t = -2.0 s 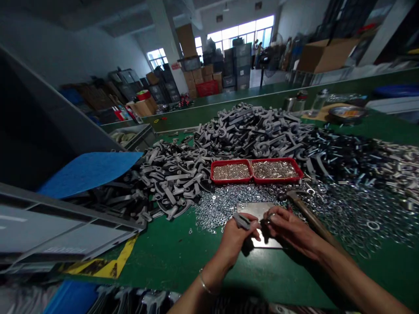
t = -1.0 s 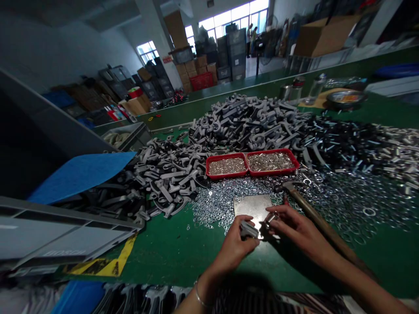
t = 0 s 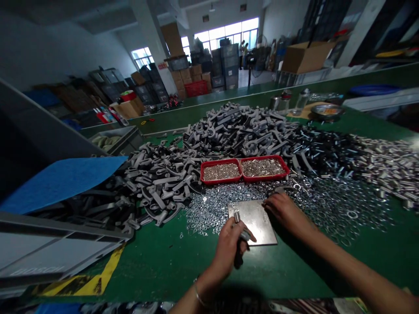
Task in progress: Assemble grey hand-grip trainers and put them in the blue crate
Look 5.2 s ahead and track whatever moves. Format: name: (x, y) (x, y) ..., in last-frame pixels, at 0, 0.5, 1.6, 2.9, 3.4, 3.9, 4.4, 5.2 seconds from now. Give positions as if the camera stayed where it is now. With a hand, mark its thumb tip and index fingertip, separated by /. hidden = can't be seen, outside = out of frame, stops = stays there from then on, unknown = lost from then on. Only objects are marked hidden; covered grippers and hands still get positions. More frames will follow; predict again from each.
short grey grip handle: (243, 235) (248, 220) (250, 213) (250, 229) (252, 238) (250, 240) (248, 242) (249, 244)
steel coil spring: (237, 217) (237, 212) (237, 208) (242, 215) (239, 223) (236, 226) (234, 229) (247, 236)
black adjusting screw: hidden hidden (306, 174) (263, 230) (256, 242) (247, 237) (248, 245) (256, 246)
left hand: (245, 222)/(246, 230) (247, 210)/(250, 214) (245, 204)/(248, 210) (250, 217)/(252, 222) (251, 228)/(250, 227) unknown
right hand: (264, 209)/(263, 212) (256, 215)/(255, 218) (307, 172)/(311, 176) (266, 237)/(260, 233) (260, 226)/(258, 262) (248, 241)/(253, 252) (253, 241)/(256, 258) (256, 240)/(254, 264)

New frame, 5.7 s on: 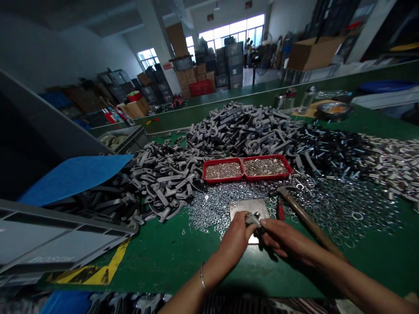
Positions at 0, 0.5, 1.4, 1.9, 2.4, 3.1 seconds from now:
short grey grip handle: (253, 221) (250, 216) (244, 214) stops
steel coil spring: (257, 215) (259, 207) (252, 205) stops
black adjusting screw: (256, 227) (256, 210) (255, 213) (252, 223) stops
wooden-handled hammer: (311, 225) (307, 212) (323, 232) (316, 236) stops
left hand: (255, 222)/(250, 215) (257, 214)/(251, 213) (256, 221)/(248, 213) (254, 167)/(256, 169) (255, 160)/(256, 159) (245, 204)/(242, 209)
right hand: (263, 218)/(264, 234) (301, 212)/(309, 216) (318, 229)/(317, 217) (312, 231)/(312, 221) stops

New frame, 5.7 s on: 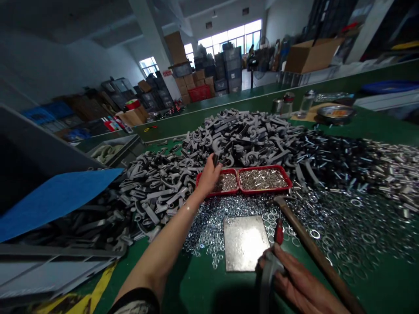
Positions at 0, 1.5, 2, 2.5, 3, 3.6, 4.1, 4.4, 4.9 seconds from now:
short grey grip handle: hidden outside (236, 246) (236, 246) (236, 246) (236, 246) (248, 245) (253, 248) (254, 250)
steel coil spring: hidden (278, 302) (254, 236) stops
black adjusting screw: (251, 264) (251, 264) (251, 264) (251, 264) (251, 264) (251, 264) (255, 264) (257, 263) (261, 269)
wooden-handled hammer: (312, 249) (312, 249) (312, 249) (312, 249) (312, 249) (312, 249) (312, 249) (312, 249) (300, 231)
long hooked grey grip handle: (215, 158) (260, 303) (248, 256) (248, 256) (248, 256) (248, 256) (248, 257) (249, 257) (247, 235)

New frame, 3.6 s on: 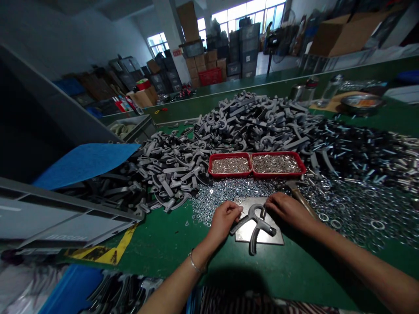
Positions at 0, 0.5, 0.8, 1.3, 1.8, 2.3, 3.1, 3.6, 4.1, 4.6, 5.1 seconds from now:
short grey grip handle: (244, 222) (257, 221) (261, 224) (263, 226) (263, 222) (244, 216) (245, 234) stops
steel coil spring: (263, 213) (262, 214) (262, 214) (264, 214) (264, 211) (249, 207) (244, 207) stops
black adjusting screw: (273, 232) (273, 232) (273, 232) (272, 232) (274, 224) hidden hidden hidden hidden (234, 219) (234, 219)
wooden-handled hammer: (306, 206) (306, 206) (306, 206) (312, 210) (334, 214) (338, 209) stops
long hooked grey grip handle: (256, 229) (256, 230) (256, 231) (257, 212) (258, 213) (258, 228) (256, 226) (257, 234) (256, 225) stops
red-handled awl: (288, 213) (288, 213) (288, 213) (288, 213) (288, 213) (288, 216) (266, 195) (248, 198) hidden hidden hidden
left hand: (244, 207)/(241, 212) (253, 211)/(251, 215) (256, 213)/(254, 216) (266, 238)/(263, 223) (259, 231)/(261, 210) (247, 223)/(247, 212) (250, 225)/(243, 216) (249, 228)/(243, 214) (245, 212)/(242, 201) (221, 164)/(223, 166) (223, 167)/(225, 166)
right hand: (267, 203)/(268, 208) (265, 204)/(266, 209) (279, 205)/(280, 203) (304, 211)/(303, 204) (322, 207)/(315, 200) (296, 209)/(281, 205) (256, 201)/(258, 203) (246, 208)/(249, 208) unknown

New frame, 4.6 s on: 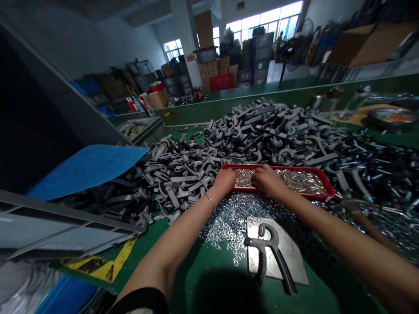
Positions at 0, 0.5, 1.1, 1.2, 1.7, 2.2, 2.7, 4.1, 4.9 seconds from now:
wooden-handled hammer: (376, 231) (376, 231) (376, 231) (376, 231) (376, 231) (376, 231) (402, 261) (334, 283) (333, 285)
left hand: (234, 176)/(235, 178) (236, 180)/(239, 180) (267, 243)/(263, 243) (266, 246)/(264, 245) (262, 258)/(267, 245) (263, 243)/(262, 245) (256, 223)/(258, 221) (258, 221)/(261, 224) (261, 225)/(261, 228)
right hand: (254, 181)/(255, 184) (255, 182)/(256, 184) (271, 244)/(271, 246) (271, 244)/(271, 246) (273, 245)/(271, 250) (284, 263)/(265, 248) (391, 262)/(379, 251) (324, 277)/(323, 286) (319, 278)/(316, 287)

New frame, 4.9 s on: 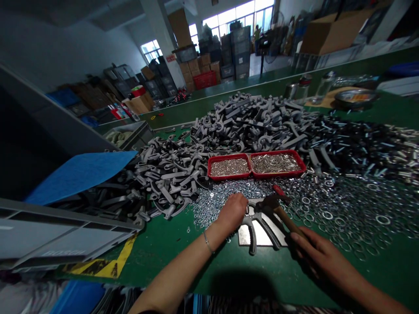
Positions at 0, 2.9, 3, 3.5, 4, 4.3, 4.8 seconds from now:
wooden-handled hammer: (299, 235) (302, 260) stops
short grey grip handle: hidden (214, 239) (212, 236) (230, 249) (236, 256) (239, 247) (246, 234)
steel coil spring: hidden (311, 205) (287, 220) (249, 246) (259, 250) (261, 235) (265, 234)
left hand: (246, 204)/(247, 207) (206, 235)/(214, 230) (207, 233)/(214, 228) (248, 247)/(246, 242) (257, 256)/(254, 250) (249, 251)/(248, 238) (251, 240)/(246, 225)
right hand: (291, 234)/(292, 244) (315, 208)/(312, 208) (290, 223)/(285, 220) (246, 238)/(253, 244) (263, 250)/(262, 250) (261, 235)/(263, 235) (262, 235)/(265, 232)

